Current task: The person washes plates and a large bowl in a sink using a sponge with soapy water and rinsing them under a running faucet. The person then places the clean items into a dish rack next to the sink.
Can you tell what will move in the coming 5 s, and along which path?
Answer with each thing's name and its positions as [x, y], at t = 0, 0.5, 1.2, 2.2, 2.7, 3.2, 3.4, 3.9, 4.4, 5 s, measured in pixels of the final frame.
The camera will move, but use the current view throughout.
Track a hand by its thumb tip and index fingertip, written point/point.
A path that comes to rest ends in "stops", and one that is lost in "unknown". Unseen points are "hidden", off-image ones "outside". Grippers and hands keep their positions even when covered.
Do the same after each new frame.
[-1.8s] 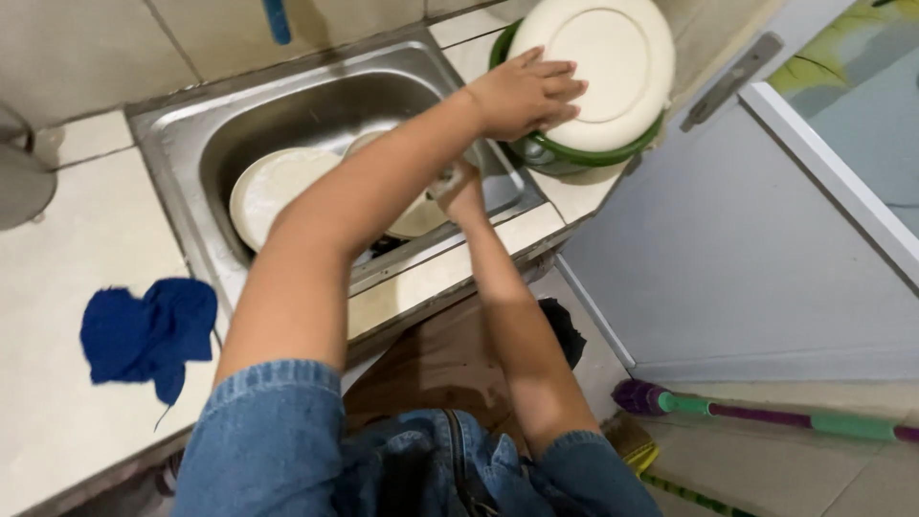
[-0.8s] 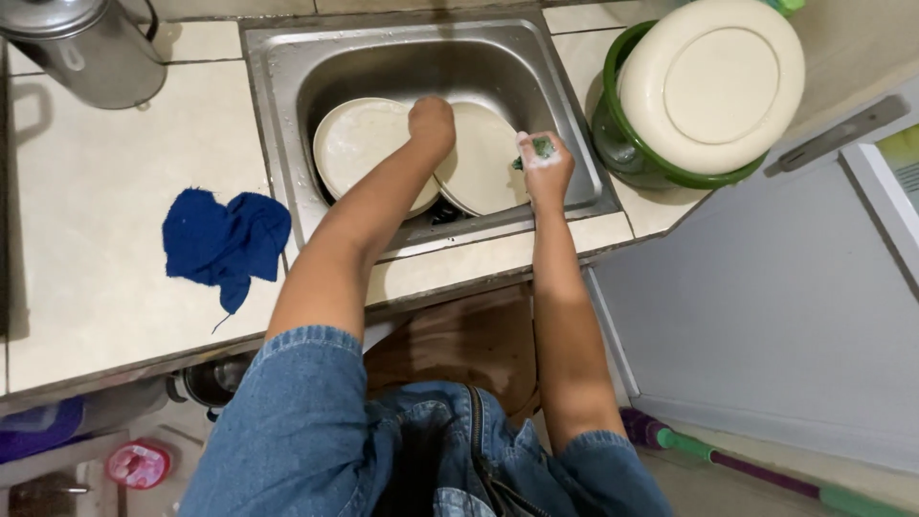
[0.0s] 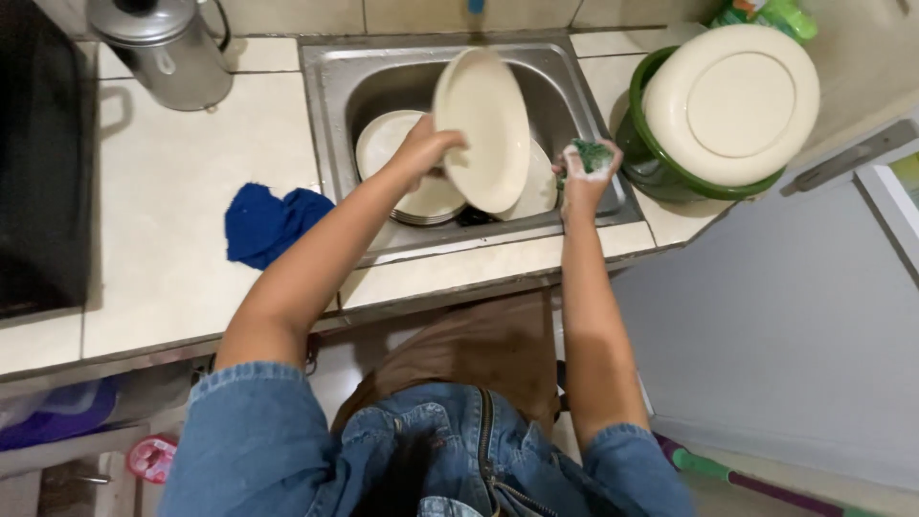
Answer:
green soapy sponge: [589, 155] [402, 164] [466, 109] [438, 121] [396, 135] [413, 111] [402, 178] [387, 177] [524, 85] [438, 69]
cream plate: [482, 131] [435, 153] [436, 137] [453, 169] [452, 167] [463, 168] [426, 122] [426, 134] [457, 138] [428, 158]
left hand: [461, 142]/[452, 120] [392, 193]/[403, 155] [393, 186]/[407, 152] [398, 206]/[422, 170] [395, 200]/[415, 169] [406, 206]/[423, 174] [387, 184]/[394, 148] [375, 176]/[382, 163] [416, 184]/[409, 151] [412, 180]/[413, 164]
right hand: [570, 149]/[596, 142] [401, 175]/[400, 159] [456, 139]/[456, 112] [431, 127]/[435, 113] [382, 148]/[397, 119] [412, 124]/[409, 108] [423, 194]/[414, 187] [399, 216]/[394, 184] [507, 70]/[511, 81] [419, 51]/[431, 42]

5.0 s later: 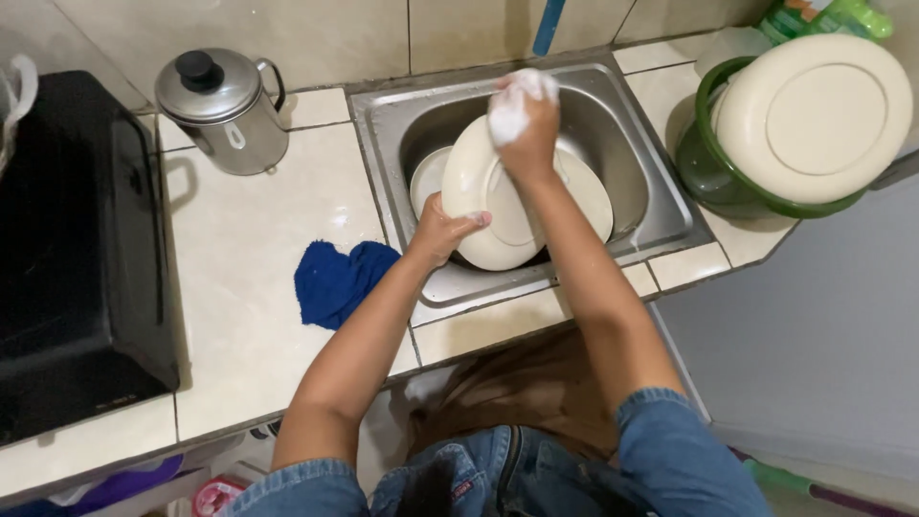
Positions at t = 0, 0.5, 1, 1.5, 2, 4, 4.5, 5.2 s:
green soapy sponge: [513, 106] [466, 163] [453, 177] [498, 122] [584, 134] hidden hidden [665, 101]
cream plate: [498, 192] [485, 182] [478, 162] [507, 184] [508, 174] [499, 183] [510, 187] [516, 183]
left hand: [485, 217]/[482, 200] [448, 176]/[461, 173] [422, 169]/[448, 165] [451, 180]/[475, 181] [442, 179]/[467, 183] [428, 171]/[448, 177] [434, 175]/[456, 184] [463, 189]/[464, 197]
right hand: [493, 90]/[506, 80] [458, 182]/[458, 150] [449, 199]/[446, 175] [488, 110]/[489, 105] [598, 113]/[582, 123] outside unknown

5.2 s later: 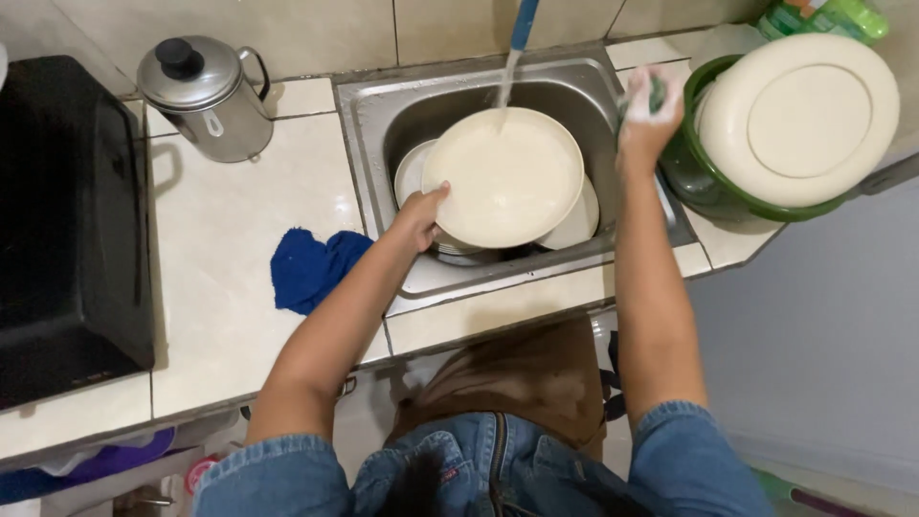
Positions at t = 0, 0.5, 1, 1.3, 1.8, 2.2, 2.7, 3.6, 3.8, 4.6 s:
green soapy sponge: [652, 96] [630, 158] [636, 155] [639, 155] [641, 155] [640, 156] [638, 155] [642, 155] [654, 165] [644, 159]
cream plate: [503, 177] [496, 88] [528, 86] [514, 105] [525, 149] [513, 120] [484, 110] [523, 162] [541, 123] [486, 170]
left hand: [448, 182]/[452, 190] [463, 87]/[454, 84] [489, 84]/[489, 71] [487, 82]/[498, 73] [506, 131]/[519, 133] [485, 96]/[499, 87] [444, 94]/[451, 83] [495, 139]/[502, 133] [488, 113]/[504, 98] [445, 167]/[436, 175]
right hand: [642, 74]/[648, 69] [619, 138]/[624, 144] [626, 134]/[630, 142] [628, 133]/[633, 141] [631, 133]/[637, 143] [631, 134]/[636, 144] [627, 135]/[633, 144] [634, 135]/[640, 144] [650, 139]/[654, 148] [638, 137]/[642, 147]

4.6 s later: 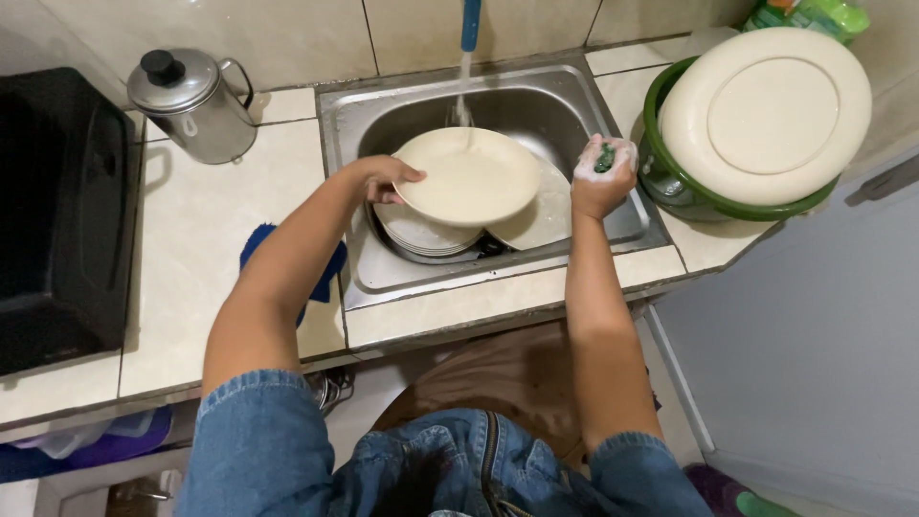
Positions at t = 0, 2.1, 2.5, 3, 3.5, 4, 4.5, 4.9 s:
green soapy sponge: [605, 158] hidden [576, 173] [568, 194] [552, 201] [551, 205] [549, 205] [557, 198]
cream plate: [465, 177] [422, 132] [398, 152] [504, 115] [782, 55] [766, 105] [766, 115] [753, 116]
left hand: [424, 174]/[417, 182] [381, 139]/[379, 121] [355, 152]/[354, 138] [476, 124]/[471, 114] [725, 42]/[737, 37] [722, 102]/[731, 108] [670, 140]/[745, 136] [712, 195]/[775, 172]

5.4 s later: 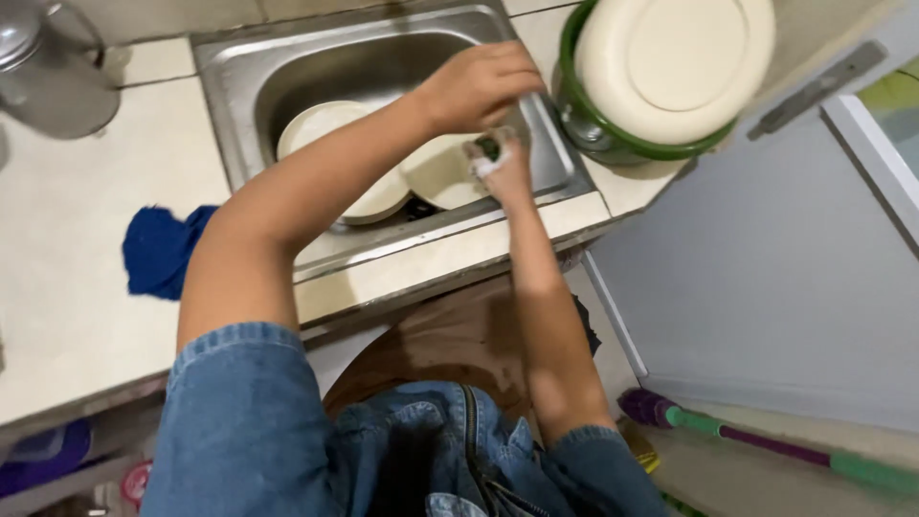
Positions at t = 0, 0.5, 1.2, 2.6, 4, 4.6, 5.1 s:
green soapy sponge: [487, 148] [505, 154] [506, 144] [317, 157] [331, 118] [304, 114] [389, 159]
cream plate: [444, 169] [449, 160] [392, 113] [365, 164] [381, 170] [374, 159] [324, 149]
left hand: [510, 103]/[534, 89] [413, 162]/[413, 162] [389, 113]/[367, 101] [307, 209]/[324, 163] [317, 211]/[336, 174] [318, 209]/[332, 165] [278, 157]/[279, 128]
right hand: [467, 150]/[479, 145] [479, 142]/[509, 130] [519, 120]/[501, 134] [309, 154]/[322, 147] [322, 134]/[341, 117] [315, 126]/[304, 97] [368, 174]/[378, 157]

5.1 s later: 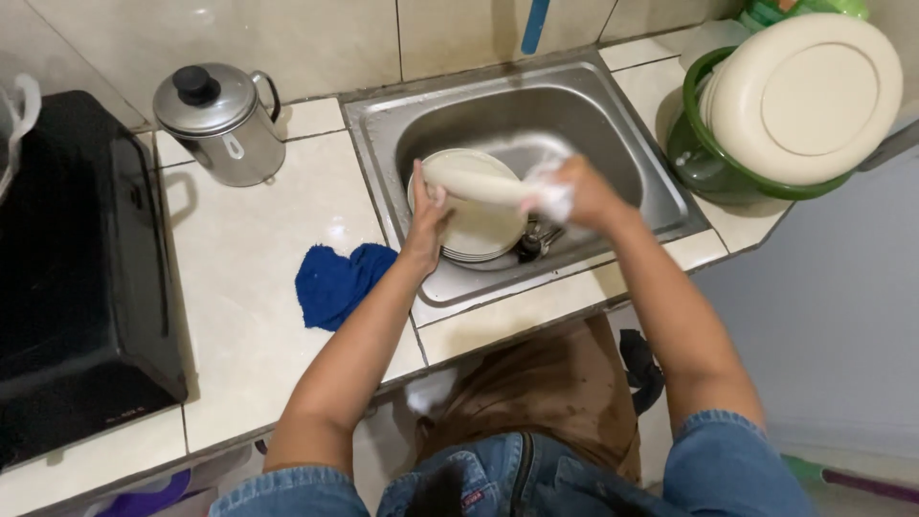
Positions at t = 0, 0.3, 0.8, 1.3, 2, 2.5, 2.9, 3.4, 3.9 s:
green soapy sponge: [546, 192] [583, 99] [483, 112] [447, 148] [519, 109] [520, 152] [439, 162] [573, 123] [564, 115]
cream plate: [481, 184] [517, 172] [478, 168] [480, 183] [460, 153] [453, 140] [486, 170] [497, 163] [492, 187]
left hand: [447, 191]/[434, 166] [485, 222]/[478, 199] [473, 208]/[465, 188] [471, 216]/[466, 195] [425, 174]/[436, 166] [399, 173]/[423, 165] [431, 180]/[452, 177] [416, 176]/[436, 170] [435, 183]/[445, 182]
right hand: [527, 206]/[532, 191] [568, 86]/[575, 92] [454, 110]/[463, 112] [436, 153]/[432, 143] [496, 111]/[503, 78] [502, 149]/[500, 122] [436, 153]/[437, 142] [598, 104]/[586, 103] [568, 120]/[574, 97]

